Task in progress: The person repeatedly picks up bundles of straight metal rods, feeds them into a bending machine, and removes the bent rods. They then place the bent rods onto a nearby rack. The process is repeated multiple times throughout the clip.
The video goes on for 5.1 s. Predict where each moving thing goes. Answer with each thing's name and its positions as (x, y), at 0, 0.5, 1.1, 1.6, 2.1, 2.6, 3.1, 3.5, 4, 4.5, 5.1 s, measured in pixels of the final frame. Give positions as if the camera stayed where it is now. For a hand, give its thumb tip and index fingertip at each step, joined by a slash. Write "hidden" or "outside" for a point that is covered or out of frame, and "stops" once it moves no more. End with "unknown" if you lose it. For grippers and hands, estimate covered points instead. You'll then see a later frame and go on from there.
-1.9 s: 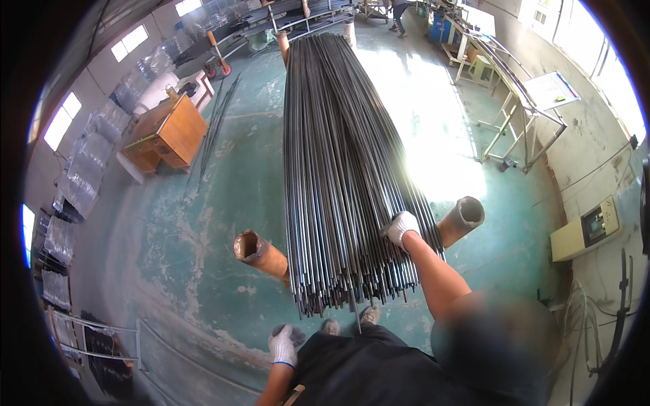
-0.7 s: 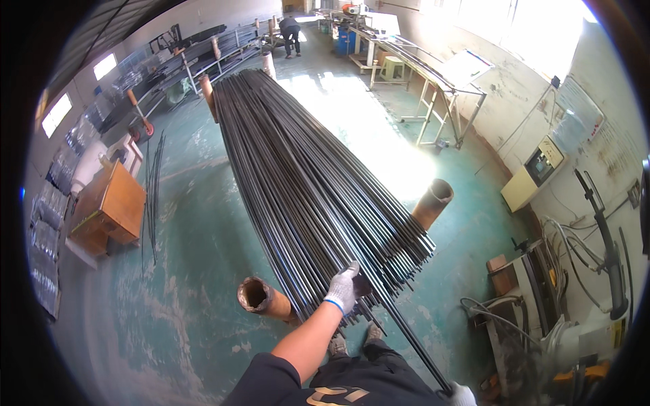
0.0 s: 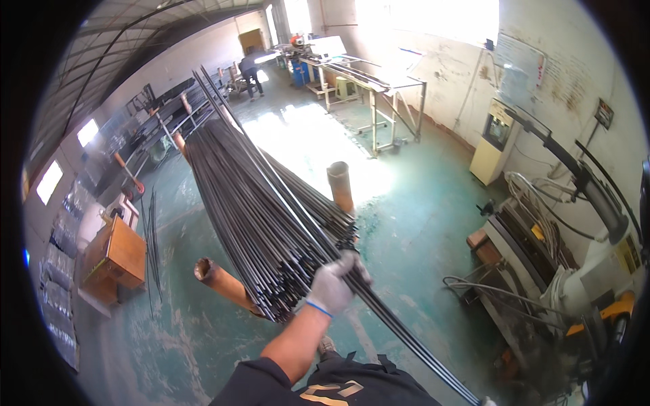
bundle of dark metal rods: (327, 254) (427, 260) (535, 342) (559, 355) (572, 361) (574, 363) (570, 364) (576, 358) (573, 362) (571, 364) (575, 385)
left hand: (346, 251)/(357, 257) (491, 197)/(496, 201) (562, 236)/(565, 239) (559, 242)/(559, 251) (574, 266)/(574, 274) (568, 252)/(569, 261) (570, 263)/(567, 268) (554, 238)/(555, 243) (563, 252)/(562, 258) (568, 266)/(566, 272) (572, 272)/(572, 275)
right hand: (476, 405)/(480, 404) (520, 405)/(525, 404) (583, 381)/(584, 380) unknown

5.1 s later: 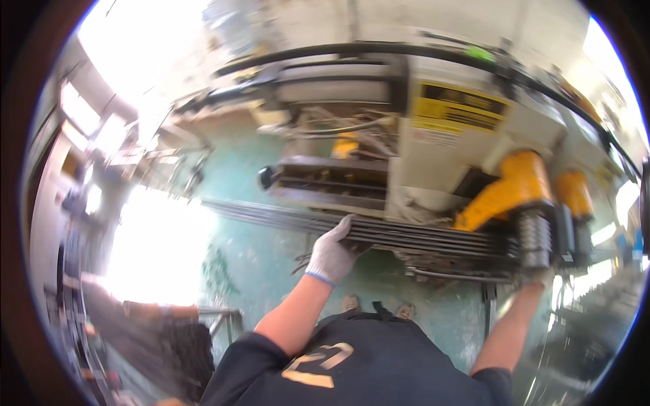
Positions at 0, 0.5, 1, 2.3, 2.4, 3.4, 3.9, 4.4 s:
bundle of dark metal rods: (528, 250) (530, 248) (533, 247) (526, 248) (527, 250) (504, 262) (516, 239) (510, 234)
left hand: (342, 220)/(352, 215) (207, 202)/(215, 198) (204, 206)/(207, 198) (190, 214)/(203, 207) (191, 217)/(203, 209) (351, 250)/(357, 250) (322, 234)/(332, 227) (287, 195)/(305, 181)
right hand: (555, 243)/(547, 241) (548, 224)/(539, 225) (549, 231)/(540, 231) (487, 301)/(480, 303) (485, 303)/(478, 305) (484, 300)/(479, 307) (548, 261)/(542, 255) (548, 239)/(536, 232)

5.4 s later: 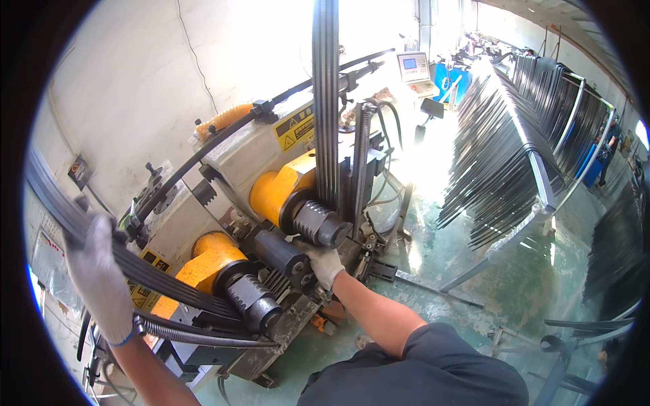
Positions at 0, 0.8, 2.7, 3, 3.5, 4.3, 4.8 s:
bundle of dark metal rods: (286, 272) (285, 272) (285, 267) (297, 268) (279, 268) outside outside
left hand: (95, 223)/(88, 210) (113, 207)/(106, 188) (111, 246)/(112, 235) (122, 244)/(114, 233) (129, 247)/(119, 227) unknown
right hand: (298, 245)/(297, 238) (298, 250)/(295, 241) (295, 256)/(294, 244) (302, 254)/(304, 243) (308, 257)/(307, 247) (284, 342)/(277, 339) outside

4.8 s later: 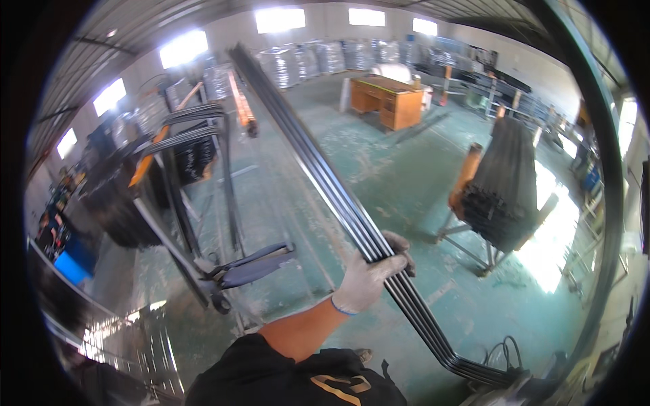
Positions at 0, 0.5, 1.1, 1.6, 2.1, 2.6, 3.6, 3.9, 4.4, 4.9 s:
bundle of dark metal rods: (503, 380) (463, 277) (213, 155) (204, 169) (245, 139) hidden hidden hidden hidden hidden
bundle of dark metal rods: hidden hidden hidden hidden hidden hidden (514, 160) (518, 162) (507, 196) (509, 198)
left hand: (407, 263)/(409, 248) (283, 231)/(284, 225) (217, 223)/(220, 217) (228, 229)/(243, 229) (358, 258)/(361, 262) (426, 218)/(426, 220) (440, 189)/(439, 189) (453, 184)/(452, 185) (500, 201)/(497, 207) (514, 210)/(514, 211)
right hand: (530, 376)/(528, 376) (513, 247)/(514, 241) (191, 127)/(195, 120) (342, 237)/(343, 228) (476, 275)/(480, 276) (499, 200)/(511, 200) (506, 193)/(507, 197) (515, 190)/(512, 193) (485, 272)/(484, 286) (461, 310)/(461, 310)

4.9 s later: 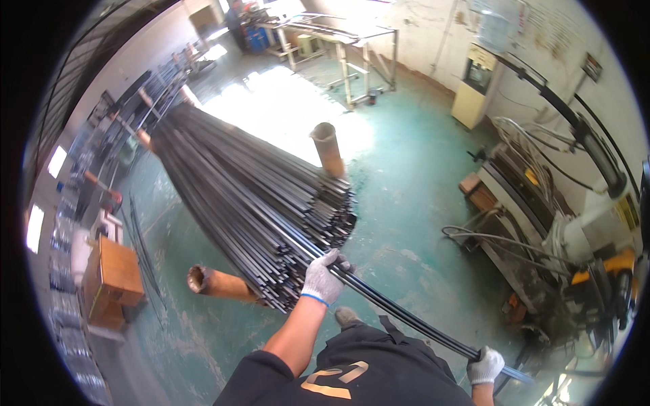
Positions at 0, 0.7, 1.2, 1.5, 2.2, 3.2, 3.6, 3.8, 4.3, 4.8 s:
bundle of dark metal rods: (303, 244) (541, 304) (591, 303) (609, 300) (609, 308) (603, 309) (602, 308) (608, 312) (614, 307) (615, 299)
left hand: (337, 251)/(339, 252) (541, 259)/(543, 256) (550, 180)/(552, 186) (561, 188)/(561, 198) (576, 212)/(576, 220) (566, 205)/(565, 208) (590, 239)/(588, 242) (583, 235)/(584, 238) (536, 171)/(539, 174) (505, 133)/(505, 135)
right hand: (476, 354)/(481, 358) (554, 355)/(558, 347) (597, 343)/(597, 341) (612, 325)/(613, 320) (612, 315)/(609, 310) (600, 329)/(595, 327) (583, 334)/(582, 335) (573, 339)/(571, 338) (545, 349)/(543, 350) (531, 344)/(526, 346)

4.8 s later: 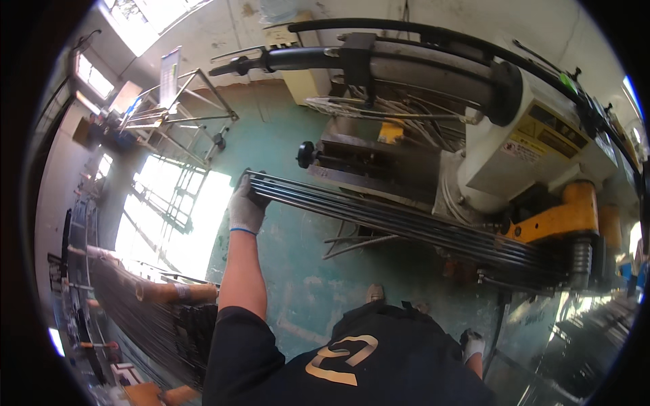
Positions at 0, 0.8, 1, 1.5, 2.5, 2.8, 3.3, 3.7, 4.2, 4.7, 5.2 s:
bundle of dark metal rods: (569, 266) (563, 278) (573, 265) (573, 265) (573, 265) (573, 265) (577, 261) (571, 256) (609, 277) (610, 283) (598, 275)
left hand: (240, 180)/(249, 174) (241, 212)/(253, 202) (307, 240)/(317, 235) (393, 253)/(396, 251) (405, 245)/(412, 248) (399, 246)/(404, 248) (397, 216)/(411, 207) (392, 206)/(392, 194) (511, 146)/(494, 114) unknown
right hand: (470, 328)/(466, 330) (478, 306)/(476, 309) (490, 308)/(489, 308) (503, 292)/(501, 291) (504, 328)/(502, 328) (513, 318)/(510, 318) (581, 276)/(573, 269) (581, 264)/(573, 258) (580, 259)/(573, 252) (587, 250)/(584, 242) (579, 249)/(581, 240)

